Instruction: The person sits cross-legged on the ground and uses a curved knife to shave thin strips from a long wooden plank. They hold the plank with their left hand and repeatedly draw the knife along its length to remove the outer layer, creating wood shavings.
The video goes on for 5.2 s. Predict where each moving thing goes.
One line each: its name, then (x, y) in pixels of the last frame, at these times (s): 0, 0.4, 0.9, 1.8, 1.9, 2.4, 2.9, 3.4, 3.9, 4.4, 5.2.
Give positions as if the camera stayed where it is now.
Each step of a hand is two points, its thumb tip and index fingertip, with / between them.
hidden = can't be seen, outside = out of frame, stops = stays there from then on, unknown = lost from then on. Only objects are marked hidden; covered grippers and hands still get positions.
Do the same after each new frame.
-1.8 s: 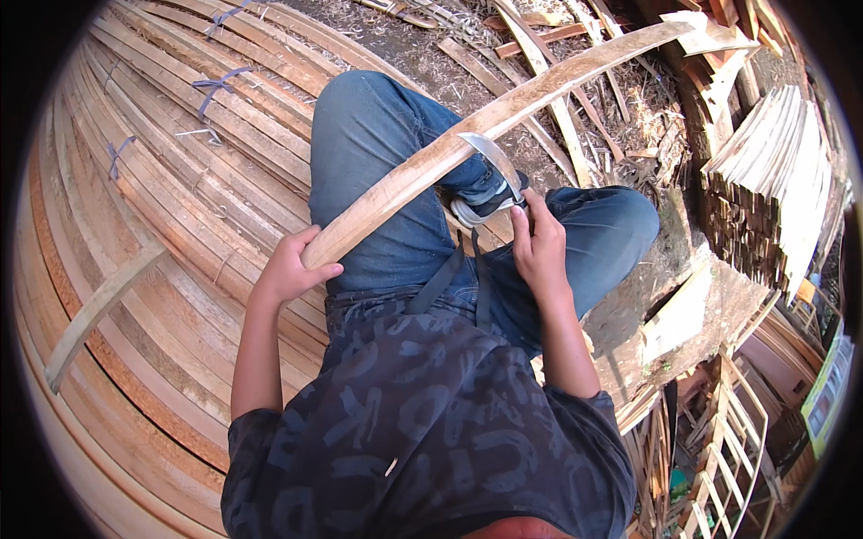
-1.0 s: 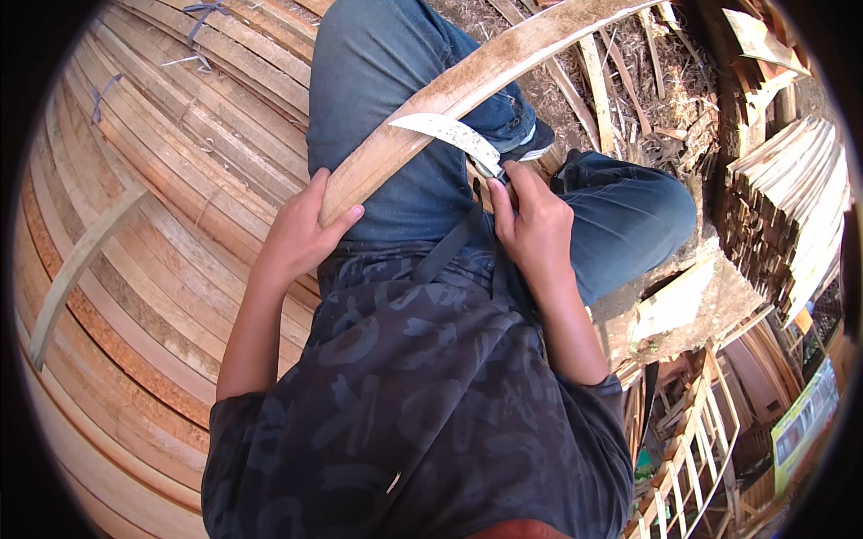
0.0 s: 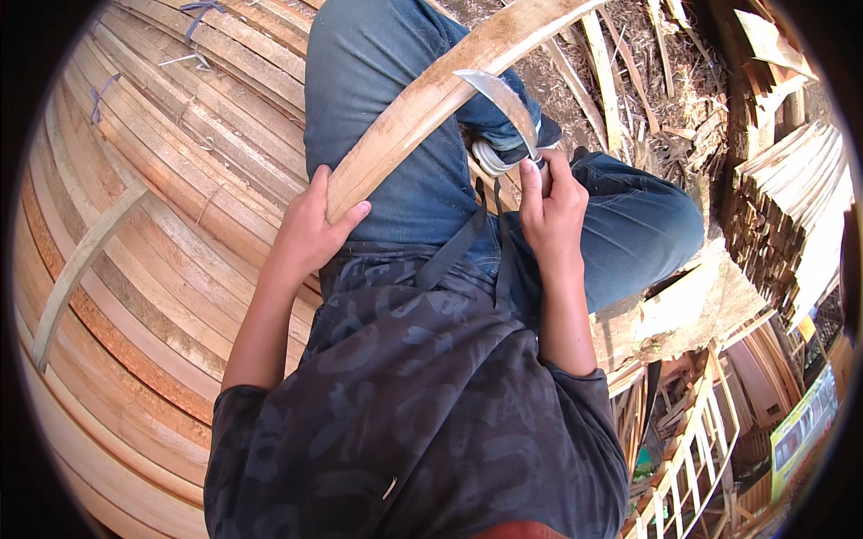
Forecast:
long wooden plank: (458, 73) (447, 68) (444, 74) (411, 78) (415, 75) (389, 97) (385, 88) (526, 176) (555, 212) (517, 159) (510, 130)
curved knife with dark handle: (515, 112) (505, 89) (756, 132) (413, 108) (416, 107) (434, 76) (708, 78) (579, 181) (611, 204) (564, 154) (554, 101)
left hand: (365, 205)/(328, 172) (352, 197)/(340, 169) (344, 191)/(336, 170) (317, 152)/(331, 195) (318, 149)/(332, 194) (324, 134)/(337, 192) (318, 128)/(339, 197) (442, 192)/(425, 261) (481, 224)/(445, 282) (443, 165)/(425, 241) (466, 130)/(450, 198)
right hand: (526, 161)/(539, 157) (529, 128)/(556, 130) (735, 149)/(724, 159) (442, 148)/(467, 142) (440, 147)/(468, 144) (462, 106)/(493, 104) (684, 103)/(674, 118) (582, 229)/(604, 240) (611, 239)/(632, 256) (569, 192)/(586, 214) (586, 124)/(593, 140)

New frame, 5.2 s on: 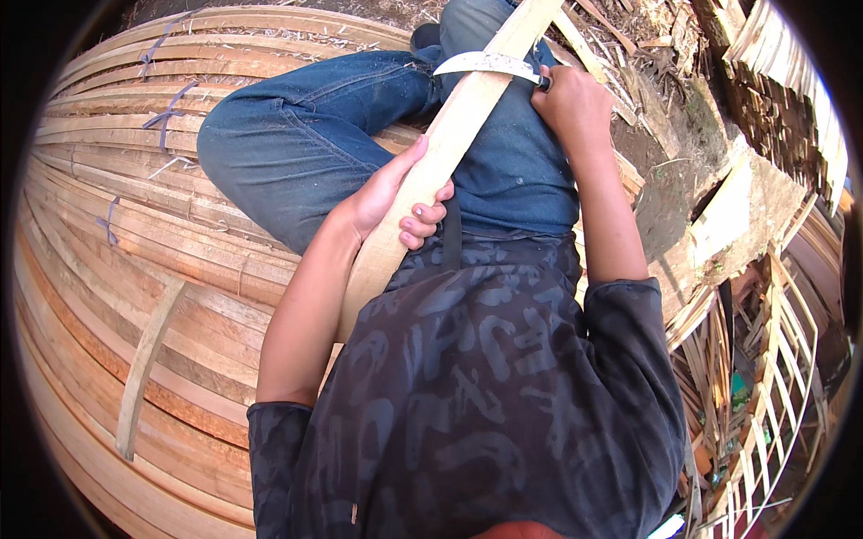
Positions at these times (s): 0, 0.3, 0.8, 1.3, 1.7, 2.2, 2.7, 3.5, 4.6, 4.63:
long wooden plank: (462, 115) (475, 113) (486, 134) (487, 138) (491, 128) (496, 131) (505, 132) (541, 111) stops
curved knife with dark handle: (504, 65) (712, 127) (528, 73) (668, 85) (531, 76) (596, 56) (665, 68) (747, 99) (706, 70) (714, 74)
left hand: (423, 132)/(435, 198) (419, 144)/(431, 211) (448, 145)/(449, 210) (450, 151)/(450, 216) (445, 148)/(448, 213) (457, 155)/(453, 215) (461, 161)/(456, 221) (419, 224)/(420, 265) (443, 215)/(434, 249) (443, 215)/(433, 248)
right hand: (544, 74)/(559, 86) (698, 136)/(703, 150) (565, 103)/(576, 115) (657, 103)/(664, 110) (566, 105)/(578, 115) (626, 65)/(629, 69) (670, 67)/(671, 72) (737, 105)/(739, 117) (717, 91)/(720, 97) (716, 91)/(722, 98)

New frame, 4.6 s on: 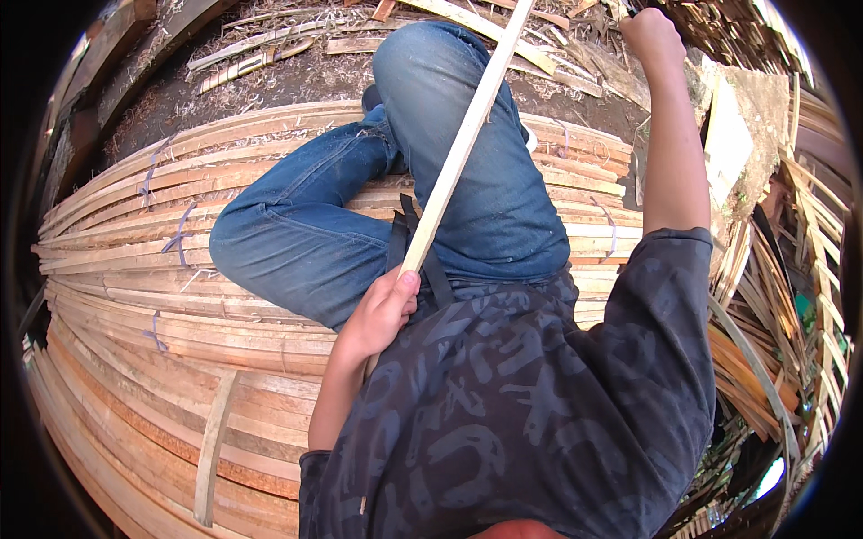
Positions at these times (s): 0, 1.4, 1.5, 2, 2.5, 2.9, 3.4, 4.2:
long wooden plank: (462, 143) (445, 130) (441, 129) (428, 141) (427, 120) (437, 90) (453, 45) (467, 10)
curved knife with dark handle: (627, 9) outside (583, 3) (459, 108) outside outside outside (486, 84)
left hand: (409, 265)/(419, 293) (406, 239)/(415, 271) (401, 236)/(413, 270) (400, 221)/(411, 258) (397, 225)/(409, 260) (396, 230)/(406, 264) (390, 248)/(404, 283) (395, 200)/(410, 242)
right hand: (637, 25)/(647, 28) (587, 3)/(596, 9) (572, 13)/(584, 21) (501, 107)/(511, 106) (525, 21)/(536, 20) outside outside/(520, 1) (493, 104)/(507, 104)

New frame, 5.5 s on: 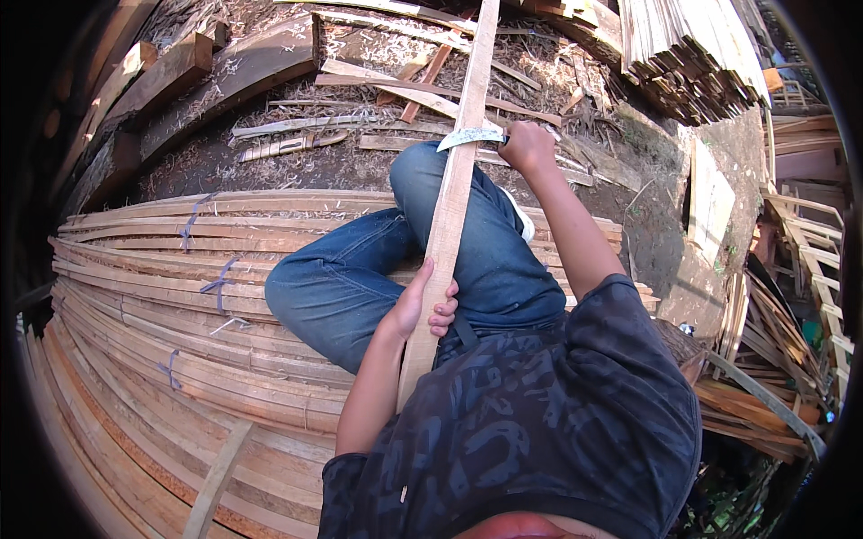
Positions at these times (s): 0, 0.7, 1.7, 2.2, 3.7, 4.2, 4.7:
curved knife with dark handle: (476, 135) (476, 161) (468, 154) (482, 110) (483, 91) (545, 76) (504, 163)
right hand: (506, 145)/(509, 140) (499, 170)/(508, 173) (496, 165)/(503, 164) (507, 130)/(517, 129) (509, 112)/(516, 112) (555, 97)/(561, 100) (505, 174)/(510, 177)

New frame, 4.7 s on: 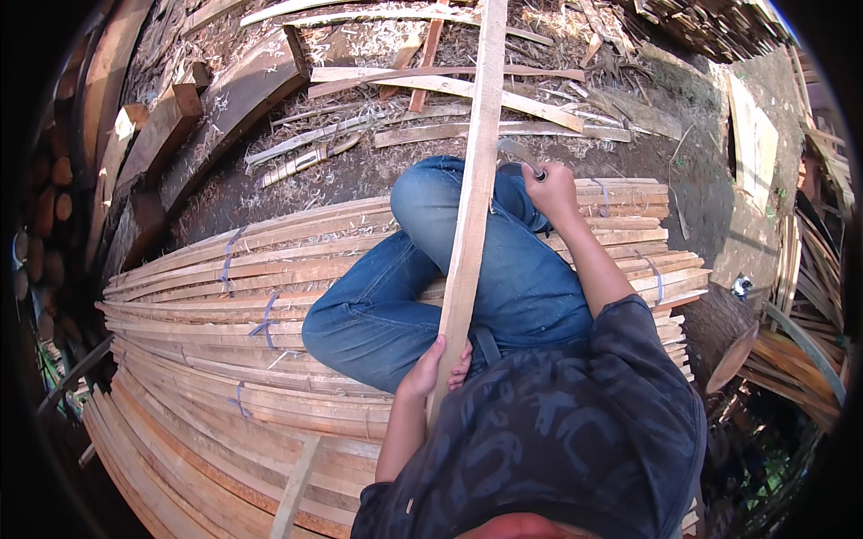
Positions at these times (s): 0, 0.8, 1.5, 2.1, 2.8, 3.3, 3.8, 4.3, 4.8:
long wooden plank: (477, 182) (477, 194) (490, 190) (482, 191) (480, 194) (478, 198) (488, 196) (482, 187) (473, 192)
curved knife with dark handle: (522, 154) (498, 152) (582, 70) (484, 219) (524, 33) (483, 225) (527, 110) (554, 111) (526, 152)
left hand: (440, 331)/(462, 359) (463, 336)/(470, 356) (455, 345)/(466, 364) (448, 339)/(462, 362) (455, 343)/(468, 362) (446, 340)/(465, 362) (459, 344)/(471, 360) (442, 337)/(466, 361) (445, 345)/(469, 350)
right hand: (525, 166)/(532, 167) (537, 157)/(542, 151) (585, 92)/(597, 95) (516, 211)/(523, 209) (550, 66)/(557, 65) (523, 226)/(526, 219) (550, 136)/(559, 132) (558, 139)/(569, 141) (537, 190)/(540, 180)

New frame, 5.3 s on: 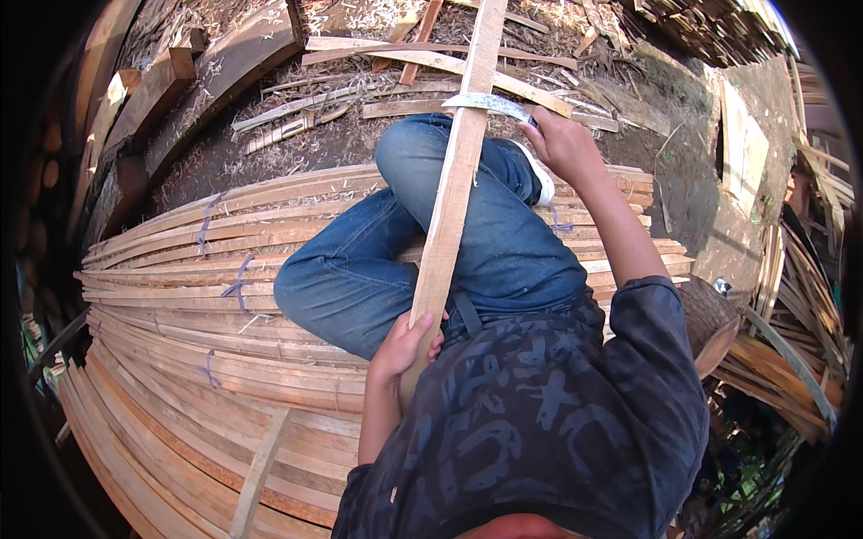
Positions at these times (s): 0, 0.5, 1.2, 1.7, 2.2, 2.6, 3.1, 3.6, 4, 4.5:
long wooden plank: (461, 159) (452, 183) (463, 180) (464, 177) (454, 199) (455, 188) (444, 212) (455, 190) (449, 192) (445, 200)
curved knife with dark handle: (500, 106) (451, 155) (498, 111) (534, 73) (444, 185) (497, 103) (435, 197) (545, 88) (481, 106) (513, 71)
left hand: (430, 310)/(445, 318) (424, 316)/(437, 325) (409, 339)/(423, 345) (407, 337)/(422, 341) (383, 357)/(396, 354) (384, 349)/(396, 351) (382, 347)/(396, 351) (386, 349)/(396, 353) (395, 344)/(400, 350) (394, 343)/(399, 352)
right hand: (513, 132)/(531, 130) (485, 177)/(497, 161) (517, 133)/(529, 130) (548, 106)/(564, 102) (491, 204)/(484, 181) (531, 120)/(534, 104) (479, 199)/(487, 181) (566, 117)/(575, 118) (518, 123)/(536, 113) (530, 101)/(549, 98)

